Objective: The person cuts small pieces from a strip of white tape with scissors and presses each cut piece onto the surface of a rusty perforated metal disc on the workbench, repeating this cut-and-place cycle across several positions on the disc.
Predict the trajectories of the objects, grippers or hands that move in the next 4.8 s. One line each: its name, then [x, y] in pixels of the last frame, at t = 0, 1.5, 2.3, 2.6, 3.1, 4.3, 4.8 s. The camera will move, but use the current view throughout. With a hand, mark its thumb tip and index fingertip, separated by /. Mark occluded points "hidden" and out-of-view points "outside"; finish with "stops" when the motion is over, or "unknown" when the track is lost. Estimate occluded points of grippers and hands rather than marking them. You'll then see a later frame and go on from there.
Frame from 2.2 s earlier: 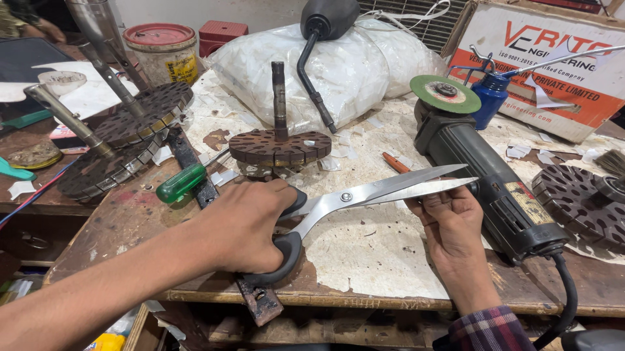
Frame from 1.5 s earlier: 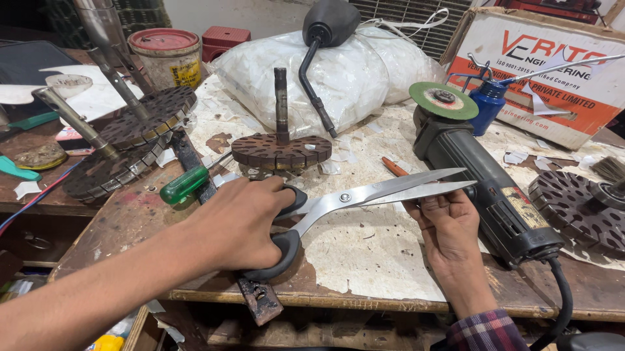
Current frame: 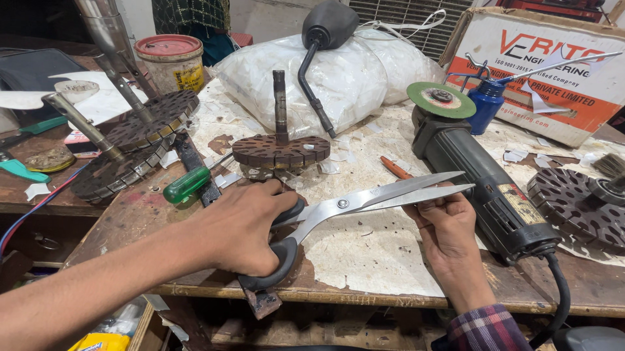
large steel scissors with black handles: [343, 204] [330, 180] [332, 204] [331, 207] [340, 215] [338, 217] [337, 220]
left hand: [283, 249]/[290, 205] [285, 231]/[272, 191] [269, 254]/[260, 227] [273, 253]/[266, 225] [266, 256]/[279, 224] [261, 263]/[270, 216] [263, 264]/[272, 222]
right hand: [419, 202]/[423, 183] [420, 197]/[408, 187] [422, 201]/[413, 196] [421, 202]/[411, 196] [416, 212]/[421, 197] [412, 214]/[418, 200] [410, 217]/[418, 213]

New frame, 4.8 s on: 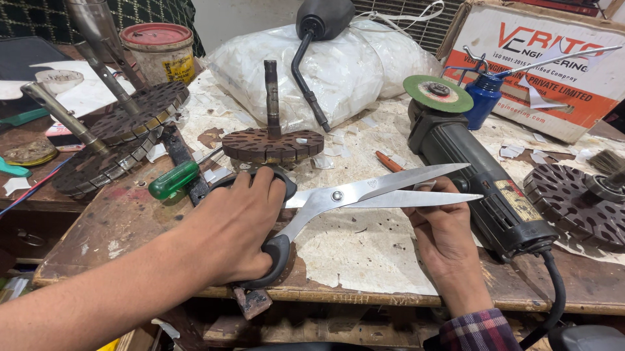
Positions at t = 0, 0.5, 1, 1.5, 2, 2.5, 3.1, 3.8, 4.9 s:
large steel scissors with black handles: [337, 196] [343, 201] [341, 203] [345, 204] [356, 203] [353, 207] [356, 206] [358, 210] [359, 216]
left hand: [254, 245]/[264, 200] [268, 248]/[273, 207] [266, 251]/[270, 215] [273, 253]/[274, 216] [274, 253]/[283, 216] [268, 264]/[270, 226] [277, 256]/[283, 218] [278, 257]/[279, 225] [282, 269]/[291, 231]
right hand: [416, 195]/[425, 190] [421, 200]/[425, 187] [426, 195]/[425, 184] [433, 195]/[429, 182] [443, 196]/[447, 180] [443, 201]/[447, 191] [447, 197]/[447, 181] [450, 203]/[453, 190] [450, 203]/[447, 189]

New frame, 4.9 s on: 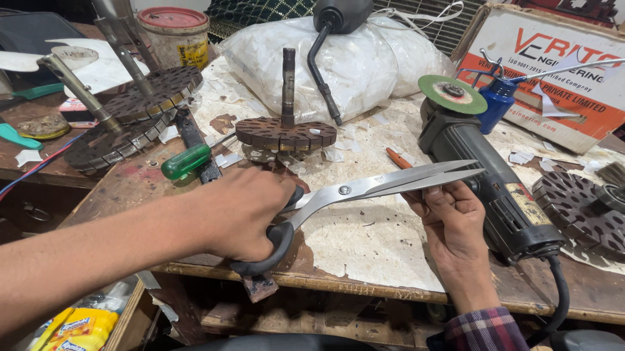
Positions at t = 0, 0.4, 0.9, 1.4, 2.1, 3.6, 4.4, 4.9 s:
large steel scissors with black handles: [345, 190] [344, 190] [355, 156] [370, 154] [335, 157] [311, 160] [308, 163] [319, 194]
left hand: [270, 232]/[282, 200] [261, 230]/[263, 211] [262, 170]/[274, 138] [266, 141]/[302, 105] [249, 153]/[267, 100] [270, 210]/[267, 126] [262, 205]/[247, 158] [273, 253]/[247, 200]
right hand: [432, 187]/[430, 175] [433, 191]/[432, 177] [440, 187]/[447, 169] [436, 193]/[448, 175] [406, 193]/[410, 178] [380, 190]/[387, 177] [375, 191]/[381, 183] [386, 188]/[390, 186]

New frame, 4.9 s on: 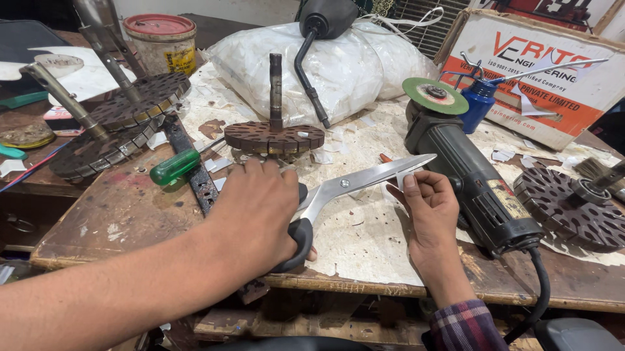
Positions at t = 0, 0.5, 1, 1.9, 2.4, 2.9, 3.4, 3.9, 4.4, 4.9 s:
large steel scissors with black handles: [344, 183] [337, 179] [341, 173] [337, 184] [346, 185] [351, 186] [354, 187] [361, 188] [355, 147] [329, 165]
small piece of white tape: [403, 177] [400, 175] [404, 170] hidden hidden hidden hidden hidden [440, 168] [430, 167]
left hand: [298, 247]/[269, 192] [285, 243]/[273, 196] [274, 227]/[277, 195] [259, 230]/[269, 187] [264, 235]/[270, 200] [277, 236]/[279, 200] [285, 237]/[283, 204] [295, 243]/[296, 206] [310, 215]/[299, 190] [302, 189]/[298, 184]
right hand: [408, 177]/[412, 176] [402, 182]/[409, 178] [404, 183]/[410, 178] [404, 186]/[413, 179] [410, 187]/[415, 171] [415, 183]/[418, 173] [424, 181]/[422, 175] [433, 178]/[429, 168] [448, 179]/[446, 174] [442, 175]/[434, 168]

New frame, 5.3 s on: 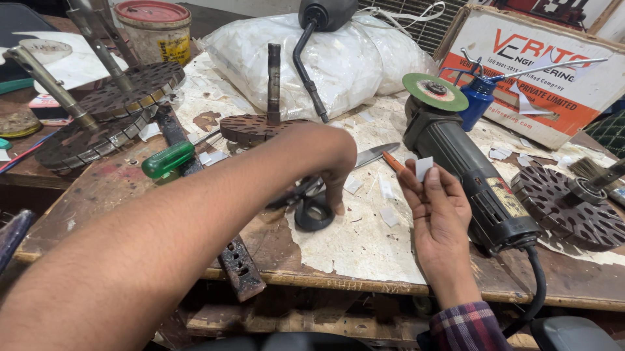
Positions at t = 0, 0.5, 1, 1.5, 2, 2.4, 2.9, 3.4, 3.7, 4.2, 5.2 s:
small piece of white tape: [424, 168] [396, 174] hidden hidden hidden hidden [353, 158] [348, 159] [341, 158] [346, 149] [340, 166]
left hand: [326, 209]/[318, 180] [383, 173]/[395, 161] [364, 201]/[379, 180] [355, 188]/[363, 176] [336, 162]/[337, 149] [340, 171]/[342, 160] [340, 167]/[346, 152] [336, 159]/[340, 153] [326, 156]/[334, 149] [336, 150]/[333, 146] [335, 159]/[336, 157]
right hand: [436, 171]/[428, 167] [403, 179]/[403, 175] [393, 182]/[396, 179] [383, 179]/[379, 178] [358, 161]/[354, 159] [357, 168]/[354, 164] [357, 163]/[362, 159] [360, 157]/[357, 157] [351, 155]/[351, 155] [347, 154]/[351, 144] [345, 167]/[346, 158]

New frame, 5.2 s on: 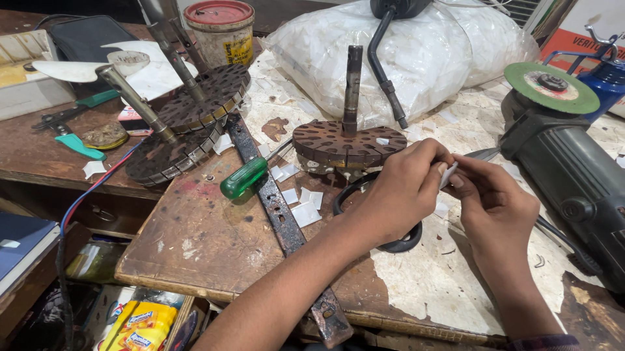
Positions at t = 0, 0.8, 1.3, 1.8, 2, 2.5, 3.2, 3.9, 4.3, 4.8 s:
small piece of white tape: [447, 175] [452, 165] [448, 171] [454, 177] [460, 179] [455, 184] [452, 170] [491, 165] [521, 175] [536, 175]
left hand: [442, 163]/[442, 157] [443, 166]/[436, 151] [439, 170]/[437, 157] [443, 178]/[443, 164] [446, 181]/[447, 165] [445, 183]/[448, 169] [444, 167]/[446, 153] [500, 136]/[499, 130] [525, 156]/[568, 120] [535, 190]/[547, 172]
right hand: [456, 176]/[457, 158] [470, 178]/[469, 161] [463, 181]/[459, 165] [461, 188]/[466, 169] [468, 189]/[473, 175] [463, 193]/[465, 180] [461, 186]/[465, 173] [498, 188]/[493, 178] [524, 189]/[519, 177] [518, 198]/[517, 188]

